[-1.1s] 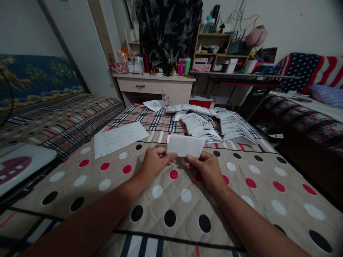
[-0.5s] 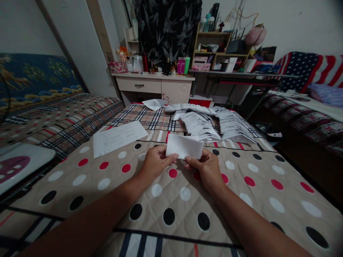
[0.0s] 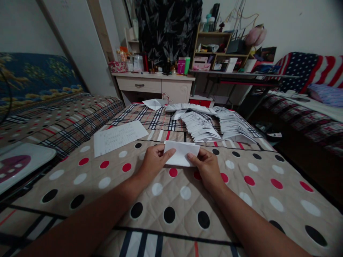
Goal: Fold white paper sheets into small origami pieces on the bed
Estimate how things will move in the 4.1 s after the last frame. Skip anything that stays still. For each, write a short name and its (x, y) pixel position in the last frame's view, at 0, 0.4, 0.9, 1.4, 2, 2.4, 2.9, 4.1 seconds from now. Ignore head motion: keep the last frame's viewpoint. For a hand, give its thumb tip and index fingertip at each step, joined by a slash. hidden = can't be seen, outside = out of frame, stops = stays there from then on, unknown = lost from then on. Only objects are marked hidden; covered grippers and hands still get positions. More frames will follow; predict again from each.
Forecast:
small folded white paper: (181, 153) (180, 156) (179, 156) (179, 156) (182, 164) (185, 164) (193, 164) (188, 158)
left hand: (175, 150)/(172, 154) (174, 149)/(170, 156) (171, 147)/(169, 149) (171, 147)/(168, 149) (171, 156)/(174, 156) (180, 166)/(180, 160) (178, 161)/(181, 148) (195, 162)/(192, 148)
right hand: (186, 154)/(186, 150) (194, 149)/(192, 151) (193, 151)/(201, 155) (193, 151)/(202, 152) (192, 155)/(193, 154) (196, 155)/(194, 154) (157, 155)/(170, 138) (189, 166)/(189, 151)

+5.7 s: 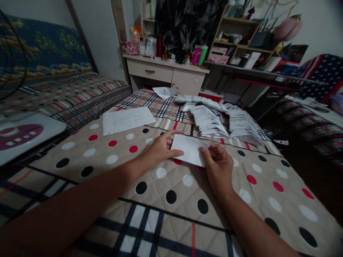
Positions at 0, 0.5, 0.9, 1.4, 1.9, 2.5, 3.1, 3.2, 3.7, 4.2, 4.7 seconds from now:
small folded white paper: (189, 149) (192, 142) (193, 140) (191, 143) (191, 144) (191, 144) (192, 148) (191, 150) (189, 150) (189, 148) (188, 147)
left hand: (185, 154)/(180, 133) (191, 154)/(187, 150) (189, 149)/(187, 155) (176, 135)/(178, 132) (181, 143)/(178, 130) (180, 145)/(178, 129) (181, 159)/(183, 164) (180, 160)/(181, 164) (178, 162)/(180, 167) (183, 167)/(184, 168) (183, 157)/(174, 159)
right hand: (201, 148)/(204, 149) (200, 147)/(206, 146) (190, 151)/(193, 160) (192, 151)/(196, 164) (209, 147)/(191, 162) (196, 151)/(195, 150) (200, 149)/(204, 145) (202, 150)/(210, 140) (197, 158)/(199, 160) stops

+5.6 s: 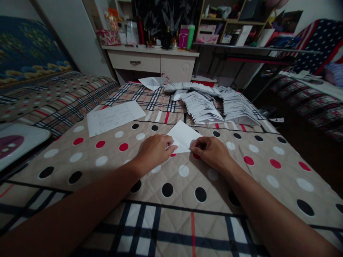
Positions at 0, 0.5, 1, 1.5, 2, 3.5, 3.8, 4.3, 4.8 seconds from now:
left hand: (175, 147)/(169, 148) (176, 146)/(169, 148) (175, 142)/(170, 139) (177, 152)/(182, 152) (170, 147)/(174, 147) (175, 150)/(179, 151) (176, 151)/(179, 151) (176, 150)/(177, 152) (175, 150)/(180, 147)
right hand: (192, 148)/(193, 150) (188, 149)/(192, 151) (188, 148)/(192, 151) (192, 146)/(195, 150) (203, 153)/(189, 143) (190, 153)/(181, 153) (187, 148)/(186, 148) (186, 138)/(189, 139) (185, 137)/(188, 138)

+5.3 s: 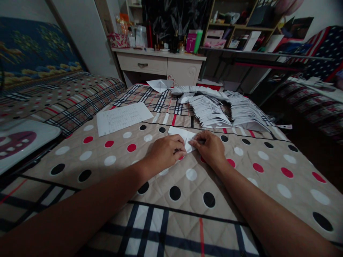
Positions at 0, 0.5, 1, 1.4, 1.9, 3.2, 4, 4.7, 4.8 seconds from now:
small folded white paper: (185, 137) (184, 138) (186, 138) (192, 140) (189, 141) (183, 161) (182, 165) stops
left hand: (185, 152)/(186, 154) (185, 152)/(187, 153) (187, 152)/(185, 151) (192, 150)/(187, 145) (193, 139)/(185, 130) (177, 164)/(177, 149) (178, 165)/(178, 153) (171, 154)/(172, 152) (171, 153)/(170, 146)
right hand: (191, 140)/(195, 141) (191, 141)/(194, 141) (197, 141)/(197, 132) (200, 143)/(198, 133) (202, 142)/(198, 133) (194, 162)/(191, 150) (196, 164)/(191, 154) (200, 163)/(200, 164) (202, 163)/(202, 163)

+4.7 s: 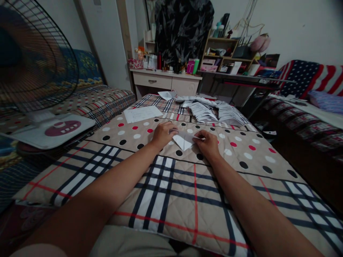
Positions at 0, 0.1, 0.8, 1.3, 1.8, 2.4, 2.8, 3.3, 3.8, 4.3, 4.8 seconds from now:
small folded white paper: (184, 141) (184, 140) (185, 132) (190, 154) (185, 133) (187, 126) (184, 132) (181, 140) (182, 141) stops
left hand: (177, 132)/(178, 131) (177, 131)/(177, 127) (185, 135)/(180, 135) (187, 149)/(184, 149) (183, 134)/(181, 134) (185, 132)/(181, 131) (186, 135)/(181, 131) (179, 140)/(181, 128) (180, 138)/(183, 132) (181, 137)/(181, 135) (180, 136)/(181, 136)
right hand: (196, 138)/(195, 139) (196, 138)/(196, 138) (186, 138)/(189, 136) (187, 135)/(189, 134) (205, 123)/(196, 129) (191, 134)/(194, 130) (188, 136)/(190, 134) (186, 143)/(189, 132) (186, 141)/(188, 134) stops

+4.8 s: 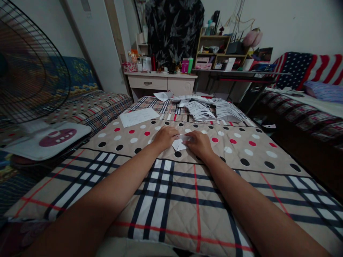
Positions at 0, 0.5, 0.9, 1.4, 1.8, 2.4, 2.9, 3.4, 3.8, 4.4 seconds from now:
small folded white paper: (180, 143) (181, 145) (181, 143) (180, 144) (181, 142) (181, 135) (180, 134) (180, 135) (182, 133) (184, 140)
left hand: (178, 137)/(179, 137) (176, 139)/(178, 139) (173, 140)/(177, 142) (178, 142)/(175, 145) (177, 144)/(171, 128) (177, 130)/(173, 128) (181, 132)/(175, 130) (173, 124)/(171, 130) (172, 129)/(170, 128) (168, 140)/(175, 141)
right hand: (185, 141)/(185, 137) (189, 141)/(185, 140) (192, 142)/(185, 144) (186, 142)/(187, 145) (185, 144)/(193, 132) (183, 143)/(187, 142) (182, 142)/(184, 140) (193, 136)/(194, 138) (198, 134)/(198, 133) (201, 144)/(195, 144)

